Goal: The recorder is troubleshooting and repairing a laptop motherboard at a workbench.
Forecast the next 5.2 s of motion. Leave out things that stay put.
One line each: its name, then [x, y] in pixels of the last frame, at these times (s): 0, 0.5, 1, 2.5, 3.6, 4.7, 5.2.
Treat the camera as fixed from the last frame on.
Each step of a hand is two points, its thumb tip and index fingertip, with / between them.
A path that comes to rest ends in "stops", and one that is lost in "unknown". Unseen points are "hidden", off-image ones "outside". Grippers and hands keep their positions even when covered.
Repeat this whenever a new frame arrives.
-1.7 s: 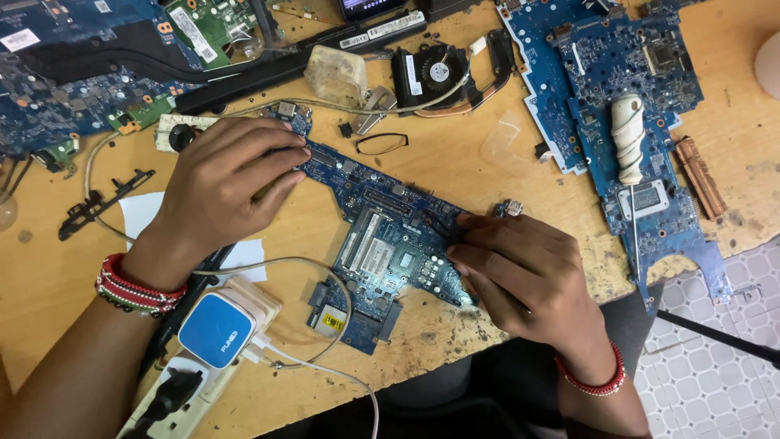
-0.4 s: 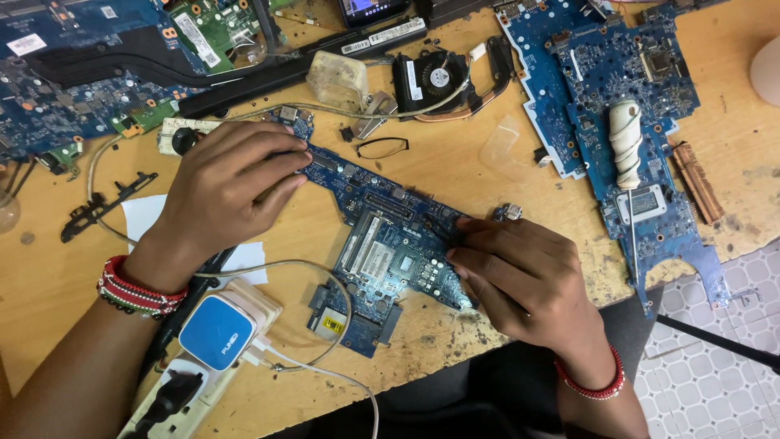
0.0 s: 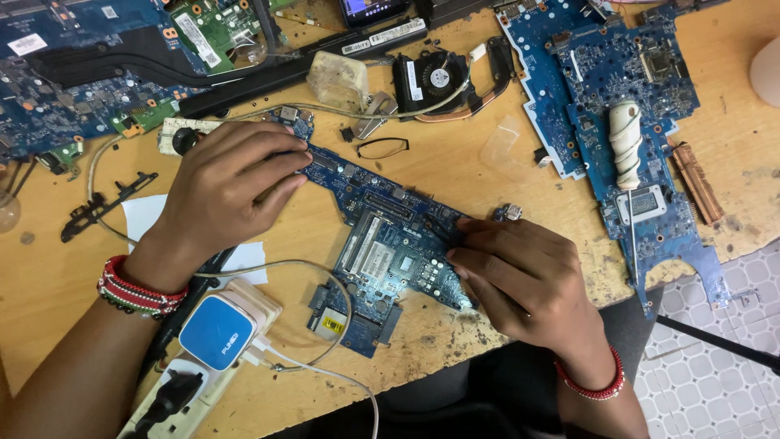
black tweezers: [450, 241] [451, 243] [452, 243] [454, 248] [413, 292] [493, 222] [484, 225]
left hand: [309, 178]/[310, 161] [308, 176]/[310, 162] [309, 177]/[311, 161] [297, 183]/[304, 167] [248, 252]/[256, 229] [304, 144]/[308, 122] [305, 141]/[308, 121]
right hand: [461, 273]/[451, 261] [461, 273]/[451, 261] [463, 275]/[452, 262] [463, 288]/[450, 263] [411, 307]/[406, 298] [489, 238]/[492, 234] [485, 244]/[485, 230]

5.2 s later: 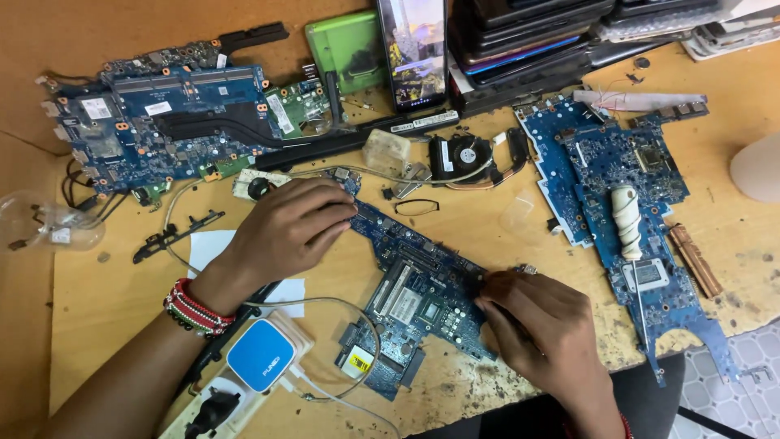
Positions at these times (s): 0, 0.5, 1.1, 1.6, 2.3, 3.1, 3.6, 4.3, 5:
black tweezers: [478, 293] [475, 290] [475, 287] [494, 283] [535, 297] [479, 286] [498, 290] [505, 293] [525, 291]
right hand: [478, 306]/[478, 297] [480, 307]/[478, 298] [474, 299]/[475, 292] [511, 309]/[486, 292] [546, 321]/[523, 310] [475, 305]/[476, 293] [486, 292]/[482, 272] [502, 301]/[487, 274] [526, 299]/[510, 286]

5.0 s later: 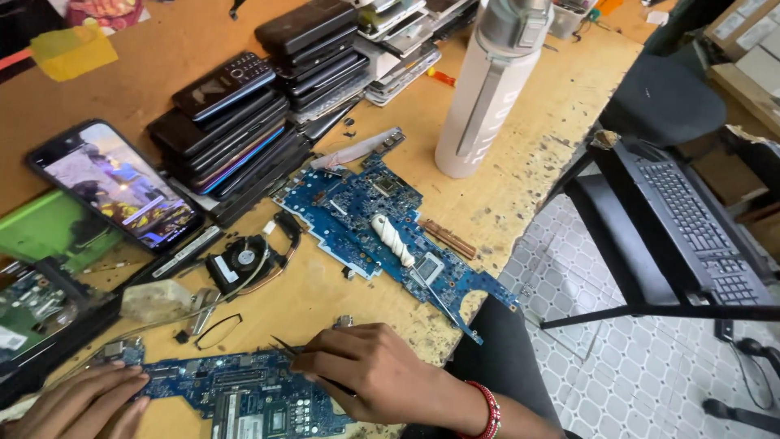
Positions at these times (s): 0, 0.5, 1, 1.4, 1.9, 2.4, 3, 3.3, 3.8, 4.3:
black tweezers: [305, 365] [289, 363] [281, 380] [284, 382] [290, 383] [297, 386] [300, 389] [307, 387] [304, 387] [310, 381]
left hand: [144, 406]/[147, 374] [141, 390]/[143, 369] [122, 403]/[122, 389] [116, 405]/[115, 390] [128, 404]/[127, 387] [129, 402]/[126, 388] [126, 404]/[124, 390] [128, 404]/[125, 390] [126, 405]/[124, 391] [133, 402]/[131, 386]
right hand: [305, 373]/[293, 367] [300, 396]/[280, 371] [278, 400]/[275, 393] [279, 398]/[274, 387] [277, 397]/[279, 387] [283, 396]/[285, 391] [278, 406]/[295, 395] [287, 398]/[300, 391] [283, 396]/[287, 392] [288, 390]/[291, 385]

